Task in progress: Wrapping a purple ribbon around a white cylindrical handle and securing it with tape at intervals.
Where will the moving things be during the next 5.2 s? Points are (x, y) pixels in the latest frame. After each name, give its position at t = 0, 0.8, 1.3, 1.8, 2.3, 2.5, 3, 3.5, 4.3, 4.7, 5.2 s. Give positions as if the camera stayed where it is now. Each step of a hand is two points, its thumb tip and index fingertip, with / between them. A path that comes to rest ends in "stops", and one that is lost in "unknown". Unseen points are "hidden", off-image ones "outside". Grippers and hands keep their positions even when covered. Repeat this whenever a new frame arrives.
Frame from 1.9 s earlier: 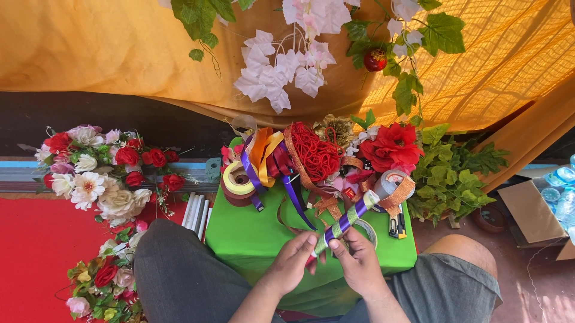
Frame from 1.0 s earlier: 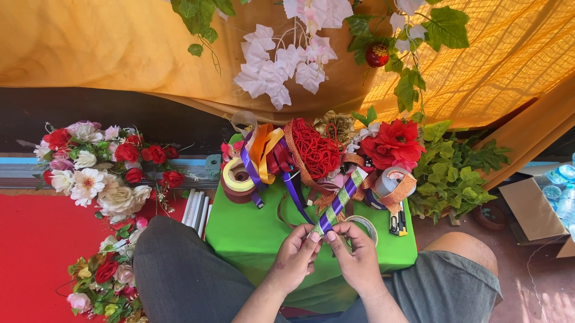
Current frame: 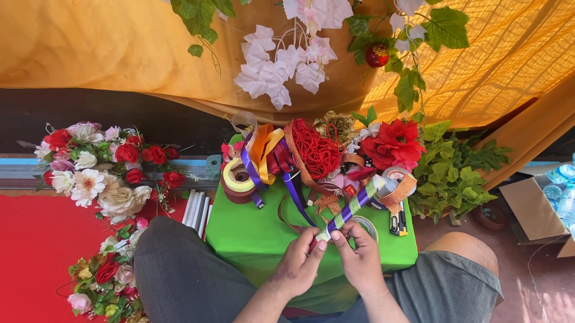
white tube handle with green spiral and red end: (344, 216) (337, 216) (343, 211) (341, 205) (347, 216) (349, 214) (338, 212) (335, 212) (345, 218) (344, 225) (305, 233)
purple satin ribbon strip: (347, 213) (338, 215) (345, 209) (342, 204) (349, 213) (350, 213) (338, 212) (338, 206) (349, 212) (344, 223) (303, 227)
left hand: (325, 242)/(328, 240) (316, 243)/(326, 256) (322, 239)/(331, 242) (313, 236)/(330, 248) (316, 242)/(330, 266) (316, 237)/(329, 243) (320, 241)/(326, 244) (318, 238)/(323, 245) (326, 243)/(321, 238) (314, 242)/(315, 225) (306, 233)/(301, 222)
right hand: (333, 233)/(335, 237) (328, 242)/(324, 238) (332, 233)/(336, 239) (329, 238)/(332, 237) (331, 246)/(327, 243) (329, 242)/(328, 243) (325, 243)/(327, 241) (322, 244)/(323, 240) (332, 238)/(330, 232) (337, 245)/(326, 230) (313, 253)/(306, 244)

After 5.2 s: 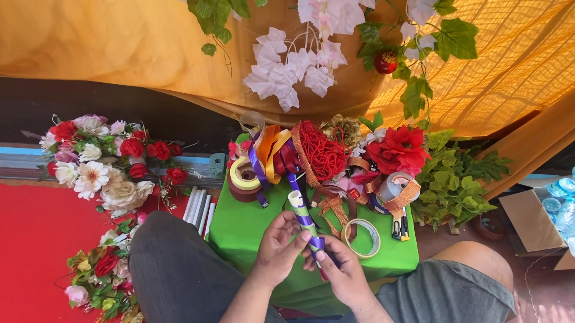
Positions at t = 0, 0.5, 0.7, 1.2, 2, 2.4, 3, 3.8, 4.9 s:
white tube handle with green spiral and red end: (309, 233) (299, 226) (301, 229) (302, 227) (296, 229) (289, 233) (306, 260) stops
purple satin ribbon strip: (307, 228) (308, 235) (309, 235) (310, 234) (301, 237) (315, 246) (316, 251) (333, 253) (338, 257)
left hand: (310, 233)/(306, 223) (298, 227)/(294, 217) (297, 227)/(296, 214) (289, 221)/(287, 207) (287, 225)/(286, 210) (290, 228)/(288, 208) (316, 243)/(315, 236) (325, 249)/(321, 241) (323, 240)/(323, 239)
right hand: (317, 253)/(309, 244) (329, 255)/(328, 242) (333, 247)/(325, 236) (331, 247)/(325, 228) (313, 254)/(324, 230) (322, 254)/(332, 226) (332, 248)/(331, 225) (341, 244)/(337, 239) (338, 243)/(338, 240)

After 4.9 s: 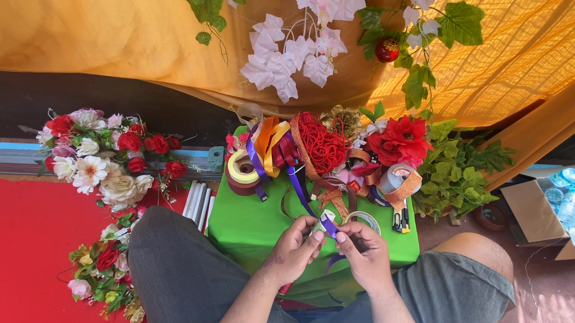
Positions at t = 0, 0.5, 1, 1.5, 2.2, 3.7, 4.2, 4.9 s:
white tube handle with green spiral and red end: (307, 251) (307, 251) (305, 256) (307, 271) (317, 237) (319, 248) (314, 231) (309, 234)
purple satin ribbon strip: (338, 249) (338, 255) (336, 255) (343, 271) (349, 260) (341, 259) (351, 251) (351, 257)
left hand: (323, 233)/(323, 232) (321, 232)/(322, 228) (318, 233)/(318, 234) (321, 252)/(325, 253) (323, 233)/(327, 244) (323, 237)/(333, 251) (316, 230)/(321, 232) (320, 233)/(323, 226)
right hand: (338, 236)/(338, 232) (334, 236)/(335, 233) (333, 237)/(335, 234) (332, 251)/(325, 228) (339, 232)/(340, 233) (338, 235)/(334, 233) (356, 231)/(349, 232) (349, 233)/(346, 237)

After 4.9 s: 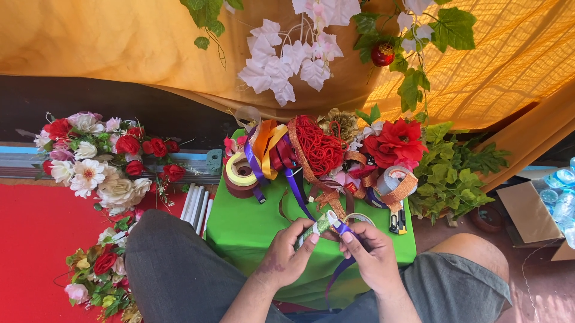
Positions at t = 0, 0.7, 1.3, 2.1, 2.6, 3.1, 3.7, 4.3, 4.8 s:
white tube handle with green spiral and red end: (306, 236) (269, 226) (280, 230) (307, 226) (306, 225) (301, 225) (287, 231) (274, 227) (273, 225)
purple satin ribbon strip: (348, 258) (345, 209) (311, 189) (333, 193) (333, 193) (333, 193) (333, 193) (333, 193) (331, 199)
left hand: (317, 235)/(320, 228) (267, 213)/(278, 211) (280, 215)/(293, 215) (310, 229)/(311, 221) (310, 230)/(308, 220) (300, 225)/(306, 220) (281, 214)/(291, 209) (269, 212)/(283, 213) (276, 214)/(283, 216)
right hand: (345, 235)/(343, 239) (360, 186)/(372, 178) (310, 197)/(319, 175) (320, 221)/(321, 203) (324, 220)/(327, 205) (324, 220)/(325, 212) (333, 216)/(331, 213) (289, 261)/(291, 251) (329, 220)/(330, 214)

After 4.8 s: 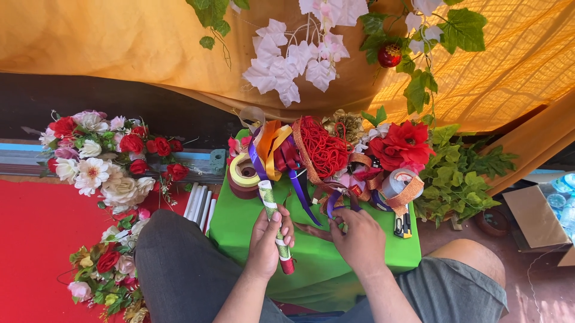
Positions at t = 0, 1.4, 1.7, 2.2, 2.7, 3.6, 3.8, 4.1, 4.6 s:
white tube handle with green spiral and red end: (277, 227) (290, 227) (287, 226) (292, 230) (296, 231) (206, 220) (215, 220) (217, 218) (222, 218)
purple satin ribbon strip: (336, 202) (331, 225) (325, 233) (328, 232) (327, 232) (276, 212) (291, 189) (382, 89) (372, 125)
left hand: (280, 216)/(287, 218) (311, 229)/(308, 227) (307, 226)/(305, 223) (312, 231)/(309, 223) (313, 233)/(311, 228) (203, 198)/(205, 202) (216, 195)/(217, 194) (218, 194)/(223, 193) (224, 196)/(224, 195)
right hand: (333, 222)/(334, 216) (319, 226)/(321, 219) (313, 227)/(316, 224) (315, 230)/(315, 228) (317, 230)/(315, 226) (350, 219)/(347, 230) (371, 181)/(361, 191) (415, 91)/(405, 98) (363, 143)/(370, 145)

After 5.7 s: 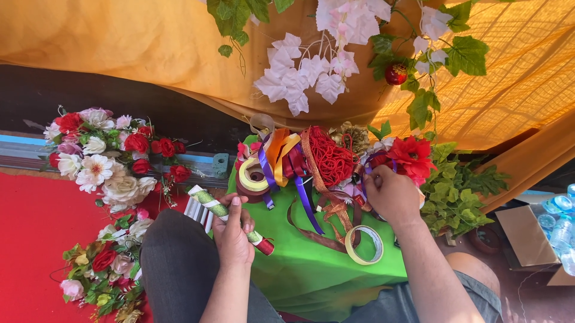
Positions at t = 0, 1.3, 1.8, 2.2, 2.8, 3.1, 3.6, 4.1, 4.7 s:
white tube handle with green spiral and red end: (232, 220) (237, 220) (239, 220) (238, 220) (239, 220) stops
golden yellow satin ribbon: (282, 159) (283, 158) (302, 146) (308, 155) (294, 146) (295, 144) (298, 148) (309, 146) (355, 128)
left hand: (236, 199)/(236, 199) (242, 199)/(243, 198) (243, 200)/(244, 199) (243, 200)/(245, 199) (244, 199)/(246, 198) (245, 200)/(247, 198) stops
right hand: (370, 178)/(372, 181) (280, 184)/(276, 176) (324, 150)/(319, 144) (320, 180)/(320, 171) (288, 178)/(285, 173) (291, 176)/(290, 176) (304, 164)/(301, 147) (336, 119)/(331, 117) (414, 102)/(410, 92)

